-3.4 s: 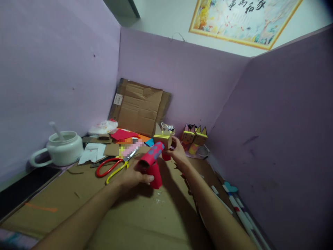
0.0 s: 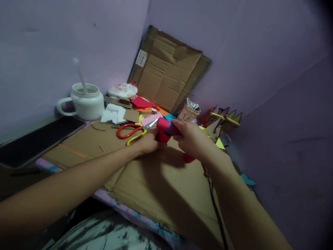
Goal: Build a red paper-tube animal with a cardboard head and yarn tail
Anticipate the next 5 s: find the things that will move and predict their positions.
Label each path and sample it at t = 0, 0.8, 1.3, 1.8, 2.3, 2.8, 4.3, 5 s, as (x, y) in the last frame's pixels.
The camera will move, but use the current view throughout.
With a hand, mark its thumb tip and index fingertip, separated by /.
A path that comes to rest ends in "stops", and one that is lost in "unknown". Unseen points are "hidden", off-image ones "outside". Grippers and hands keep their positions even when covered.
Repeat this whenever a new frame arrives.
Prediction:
red paper-tube animal with cardboard head: (180, 128) (185, 132) (183, 131) (186, 136) (176, 129) stops
short red paper-tube leg: (163, 138) (162, 137) (162, 137) (164, 138) (160, 136) (156, 133) (157, 139) (158, 138)
right hand: (177, 137)/(170, 127) (241, 142)/(248, 137) (189, 155)/(193, 148) (199, 162)/(203, 156) (179, 140)/(173, 116) (181, 137)/(174, 120) (179, 140)/(170, 122) (178, 140)/(170, 122)

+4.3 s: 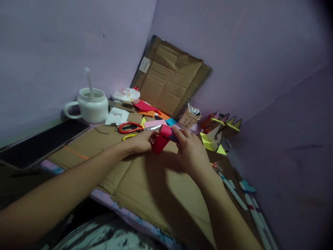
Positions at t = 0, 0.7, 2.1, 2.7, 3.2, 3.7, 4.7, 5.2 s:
red paper-tube animal with cardboard head: (177, 134) (176, 133) (188, 137) (180, 147) (193, 161) (207, 167) (215, 180) (198, 181)
short red paper-tube leg: (159, 144) (160, 142) (162, 138) (192, 130) (206, 149) (212, 162) hidden hidden
left hand: (152, 151)/(164, 139) (161, 147)/(165, 135) (172, 144)/(167, 136) (197, 142)/(189, 133) (207, 160)/(201, 152) (216, 171)/(206, 164) (226, 185)/(228, 171) (249, 181)/(225, 169)
right hand: (181, 145)/(172, 127) (180, 145)/(172, 127) (199, 156)/(203, 147) (162, 163)/(151, 157) (230, 165)/(226, 153) (210, 177)/(211, 156) (212, 180)/(212, 159) (224, 195)/(220, 176)

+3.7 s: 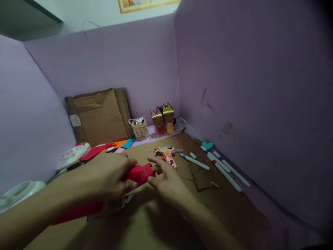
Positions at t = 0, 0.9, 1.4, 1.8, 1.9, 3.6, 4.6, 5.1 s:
red paper-tube animal with cardboard head: (136, 177) (146, 183) (108, 208) (107, 218) (108, 220) hidden (111, 173) (115, 176)
short red paper-tube leg: (130, 173) hidden hidden hidden hidden hidden (119, 187) (115, 195)
left hand: (132, 179)/(130, 176) (141, 186)/(151, 166) (158, 166)/(150, 166) (161, 172)/(153, 161) (162, 174)/(153, 162) (163, 178)/(153, 159) (131, 190)/(123, 170) (124, 194)/(121, 184)
right hand: (150, 180)/(146, 159) (150, 182)/(146, 163) (154, 191)/(148, 175) (150, 195)/(143, 184) (148, 198)/(139, 187) (142, 186)/(140, 189) (142, 202)/(142, 177) (135, 199)/(136, 178)

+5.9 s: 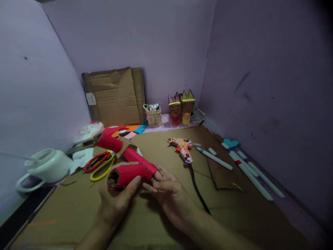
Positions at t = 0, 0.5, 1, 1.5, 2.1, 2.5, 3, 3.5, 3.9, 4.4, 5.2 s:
red paper-tube animal with cardboard head: (134, 157) (134, 156) (140, 163) (138, 164) (134, 162) (138, 162) (136, 166) stops
short red paper-tube leg: (126, 176) (131, 176) (122, 156) (122, 155) (117, 154) (120, 155) (122, 158) (124, 157) stops
colorful patterned hot glue gun: (182, 147) (182, 147) (182, 147) (178, 145) (177, 151) (169, 157) (164, 166) (164, 167) (165, 164) (163, 165) (176, 167)
left hand: (138, 175)/(132, 165) (142, 175)/(137, 166) (130, 155)/(129, 155) (127, 154)/(126, 156) (117, 152)/(120, 154) (119, 153)/(122, 154) (122, 155)/(124, 157) (124, 156)/(127, 156) (127, 156)/(130, 154) (127, 156)/(131, 152) (127, 156)/(128, 158)
right hand: (155, 189)/(153, 163) (154, 187)/(153, 165) (167, 177)/(167, 166) (178, 154)/(184, 158) (175, 166)/(172, 165) (165, 172)/(174, 180) (165, 179)/(163, 175) (168, 179)/(170, 182) (169, 175)/(174, 181) (168, 176)/(171, 180) (179, 180)/(181, 183)

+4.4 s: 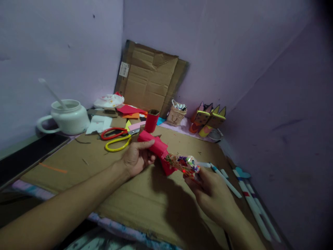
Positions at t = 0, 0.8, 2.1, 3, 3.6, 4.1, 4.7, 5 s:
red paper-tube animal with cardboard head: (162, 157) (163, 157) (164, 154) (166, 147) (164, 144) (163, 147) stops
short red paper-tube leg: (153, 144) (152, 143) (153, 144) (154, 143) (145, 151) (146, 159) (149, 161) (151, 162)
colorful patterned hot glue gun: (185, 165) (196, 172) (196, 149) (191, 154) stops
left hand: (155, 142)/(159, 140) (155, 142)/(155, 144) (155, 143)/(156, 144) (157, 144)/(156, 143) (153, 160)/(149, 145) (156, 169)/(152, 154) (160, 168)/(159, 158) (158, 178)/(155, 148)
right hand: (189, 177)/(189, 182) (197, 186)/(196, 189) (195, 154)/(196, 157) (176, 168)/(182, 165) (179, 172)/(174, 160) (178, 177)/(172, 163) (176, 176)/(170, 166) (177, 177)/(176, 168)

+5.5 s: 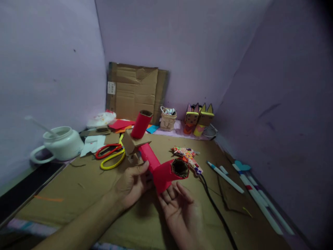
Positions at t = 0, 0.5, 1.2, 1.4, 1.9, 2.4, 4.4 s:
red paper-tube animal with cardboard head: (147, 154) (140, 156) (144, 160) (146, 160) (152, 163) (152, 163) (161, 167)
short red paper-tube leg: (172, 172) (164, 196) (165, 210) (169, 211) (163, 213) (161, 211) (133, 199)
left hand: (150, 162)/(155, 162) (147, 165)/(147, 166) (150, 170)/(151, 167) (151, 171)/(152, 170) (148, 171)/(155, 172) (146, 173)/(155, 171) (149, 158)/(156, 171)
right hand: (173, 183)/(175, 183) (165, 210)/(185, 171) (160, 224)/(170, 197) (166, 218)/(171, 200) (159, 216)/(165, 199) (156, 212)/(158, 194) (171, 160)/(158, 162)

